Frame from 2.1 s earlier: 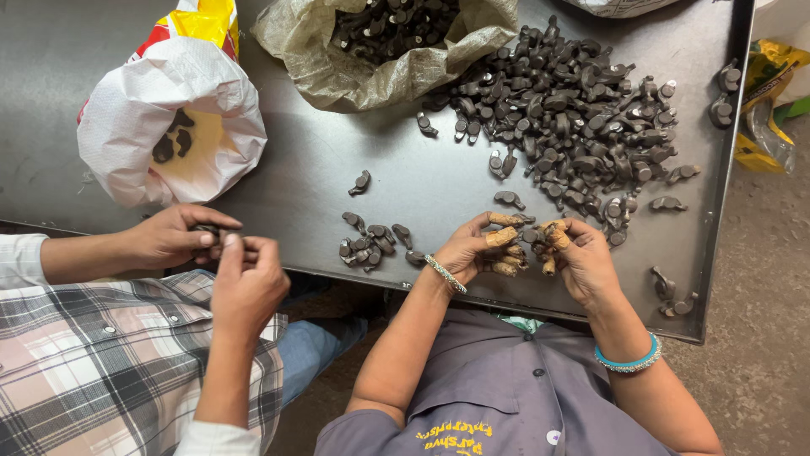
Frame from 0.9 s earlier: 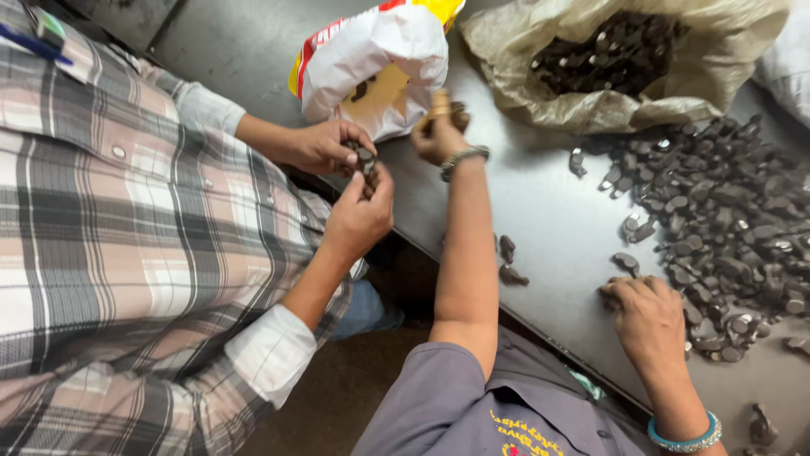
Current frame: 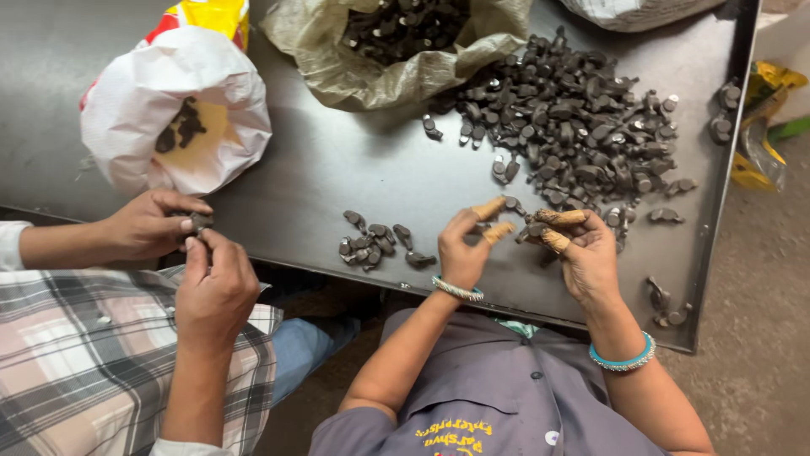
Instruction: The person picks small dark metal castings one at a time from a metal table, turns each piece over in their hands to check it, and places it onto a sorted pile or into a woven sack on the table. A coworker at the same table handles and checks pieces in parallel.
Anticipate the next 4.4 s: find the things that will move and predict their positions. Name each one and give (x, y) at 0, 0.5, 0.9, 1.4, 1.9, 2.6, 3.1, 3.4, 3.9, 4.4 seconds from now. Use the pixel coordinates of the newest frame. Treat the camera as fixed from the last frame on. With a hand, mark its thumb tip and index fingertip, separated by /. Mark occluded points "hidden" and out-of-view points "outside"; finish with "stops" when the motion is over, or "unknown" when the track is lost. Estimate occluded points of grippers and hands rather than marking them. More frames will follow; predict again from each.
small dark metal casting: (533, 232) (529, 244) (509, 248) hidden hidden hidden hidden hidden hidden hidden
handful of dark metal castings: hidden hidden hidden hidden hidden (481, 232) (491, 259) (488, 258) (471, 225) (275, 135)
left hand: (504, 227)/(494, 201) (507, 240)/(508, 237) (497, 228)/(506, 233) (498, 174)/(497, 151) (498, 179)/(503, 163) (494, 222)/(495, 212) (505, 247)/(500, 247) (498, 241)/(499, 242) (468, 207)/(468, 209) (283, 120)/(283, 125)
right hand: (550, 232)/(559, 219) (548, 241)/(547, 231) (531, 243)/(528, 235) (500, 220)/(513, 187) (515, 255)/(500, 224) (528, 259)/(544, 219) (531, 261)/(544, 225) (533, 256)/(547, 224) (523, 243)/(526, 210) (524, 221)/(508, 200)

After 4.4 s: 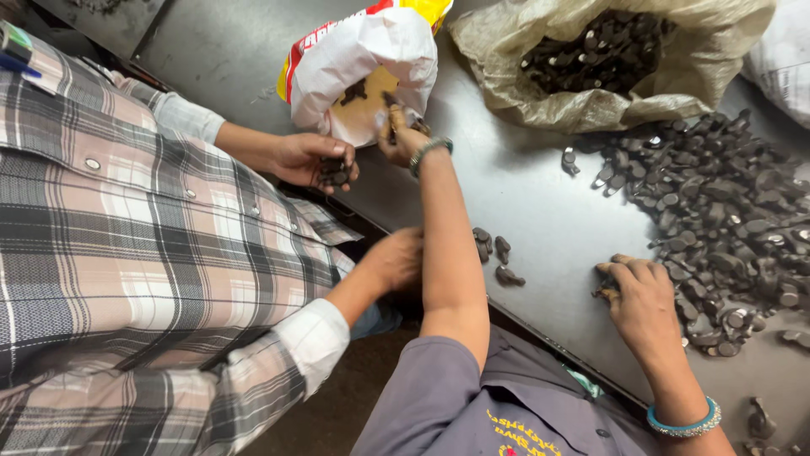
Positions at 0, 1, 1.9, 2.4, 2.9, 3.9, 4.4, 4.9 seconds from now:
handful of dark metal castings: hidden (553, 286) (568, 303) (567, 282) (528, 228) (553, 219) (564, 198) (444, 121)
left hand: (417, 114)/(415, 119) (575, 281)/(573, 267) (576, 293)/(577, 288) (565, 275)/(562, 268) (525, 214)/(520, 211) (552, 199)/(548, 197) (561, 174)/(554, 175) (377, 163)/(387, 156)
right hand: (612, 293)/(603, 265) (593, 295)/(603, 274) (611, 319)/(629, 302) (626, 317)/(644, 297) (597, 300)/(632, 281) (577, 222)/(588, 212) (588, 197)/(601, 194) (617, 229)/(634, 223)

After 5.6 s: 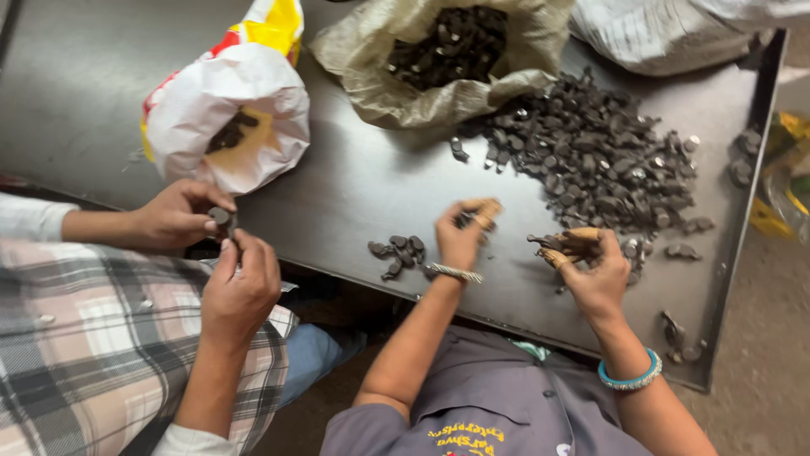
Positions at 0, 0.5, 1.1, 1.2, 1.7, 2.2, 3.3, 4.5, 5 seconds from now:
handful of dark metal castings: hidden (514, 289) (518, 290) (518, 290) (516, 263) (513, 240) (445, 165) (466, 252) (499, 255)
left hand: (489, 213)/(484, 208) (515, 275)/(518, 272) (522, 266)/(530, 273) (523, 265)/(531, 273) (524, 246)/(528, 243) (519, 212)/(523, 220) (463, 153)/(443, 134) (477, 258)/(470, 235) (520, 246)/(520, 232)
right hand: (551, 252)/(573, 235) (548, 288)/(559, 266) (561, 269)/(555, 258) (563, 268)/(556, 258) (565, 252)/(562, 242) (543, 238)/(549, 212) (495, 162)/(515, 109) (520, 269)/(502, 249) (544, 259)/(553, 237)

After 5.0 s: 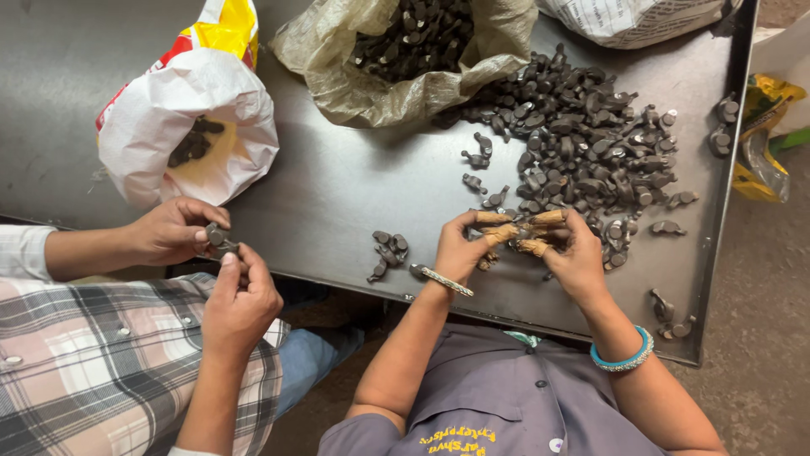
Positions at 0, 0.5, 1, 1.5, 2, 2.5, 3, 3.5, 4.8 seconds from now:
handful of dark metal castings: (487, 243) (490, 253) (492, 266) (501, 269) (499, 264) (448, 254) (457, 247) (481, 260) (494, 267)
left hand: (507, 233)/(506, 218) (500, 230)/(501, 226) (502, 242)/(506, 242) (504, 243)/(513, 256) (502, 230)/(512, 249) (472, 257)/(465, 247) (470, 249)/(469, 238) (512, 268)/(502, 253) (487, 231)/(506, 251)
right hand: (533, 243)/(540, 220) (532, 261)/(547, 232) (544, 248)/(542, 231) (551, 243)/(541, 240) (552, 240)/(535, 239) (528, 260)/(526, 245) (507, 281)/(508, 263) (549, 251)/(557, 237) (527, 255)/(527, 243)

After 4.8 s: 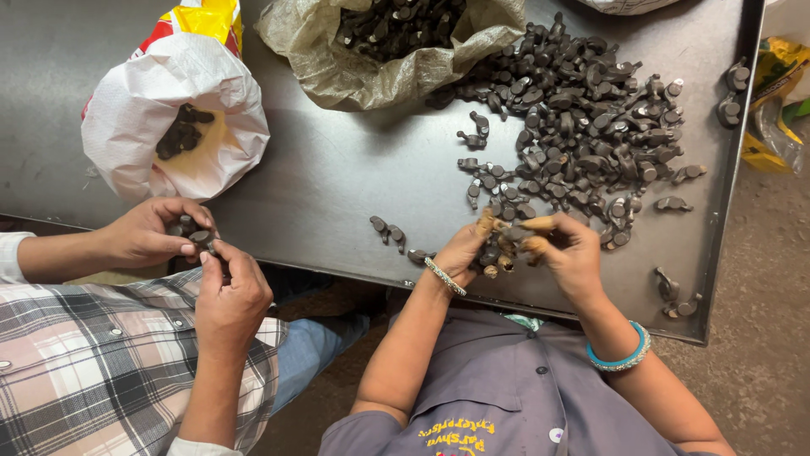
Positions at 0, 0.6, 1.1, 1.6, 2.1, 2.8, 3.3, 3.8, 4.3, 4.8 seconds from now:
handful of dark metal castings: (496, 250) (454, 223) (480, 210) (503, 222) (509, 236) (501, 238) (510, 268) (438, 67) hidden hidden
left hand: (488, 214)/(508, 233) (465, 204)/(461, 182) (489, 195)/(487, 188) (495, 196)/(507, 198) (512, 218)/(521, 211) (497, 211)/(510, 222) (496, 225)/(522, 244) (394, 10)/(433, 12) (431, 31)/(420, 6) (525, 242)/(512, 214)
right hand: (530, 236)/(530, 225) (513, 258)/(509, 226) (528, 233)/(538, 216) (542, 224)/(544, 210) (550, 230)/(539, 224) (543, 238)/(542, 222) (517, 260)/(521, 239) (517, 224)/(526, 207) (526, 223)/(528, 208) (552, 233)/(561, 211)

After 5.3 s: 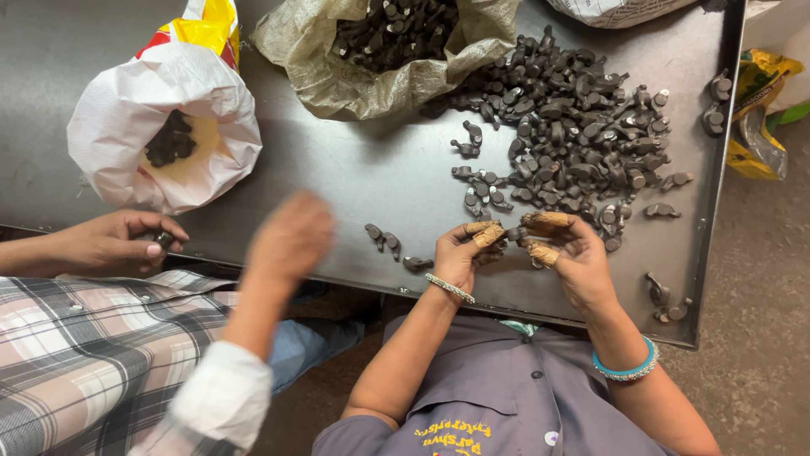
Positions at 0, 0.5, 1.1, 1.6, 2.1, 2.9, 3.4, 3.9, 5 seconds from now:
small dark metal casting: (515, 234) (505, 247) (487, 243) (455, 226) (315, 70) outside hidden hidden hidden
small dark metal casting: hidden hidden hidden hidden hidden hidden (525, 215) (533, 248) (523, 241)
left hand: (490, 232)/(492, 226) (495, 232)/(500, 233) (480, 224)/(483, 228) (459, 213)/(453, 217) (207, 215)/(204, 204) outside (458, 32)/(451, 18) (492, 240)/(501, 229) (499, 240)/(499, 238)
right hand: (536, 248)/(540, 219) (540, 235)/(531, 223) (517, 232)/(509, 224) (520, 219)/(516, 199) (505, 223)/(505, 209) (510, 226)/(503, 218) (507, 226)/(513, 210) (553, 254)/(563, 231) (547, 235)/(540, 244)

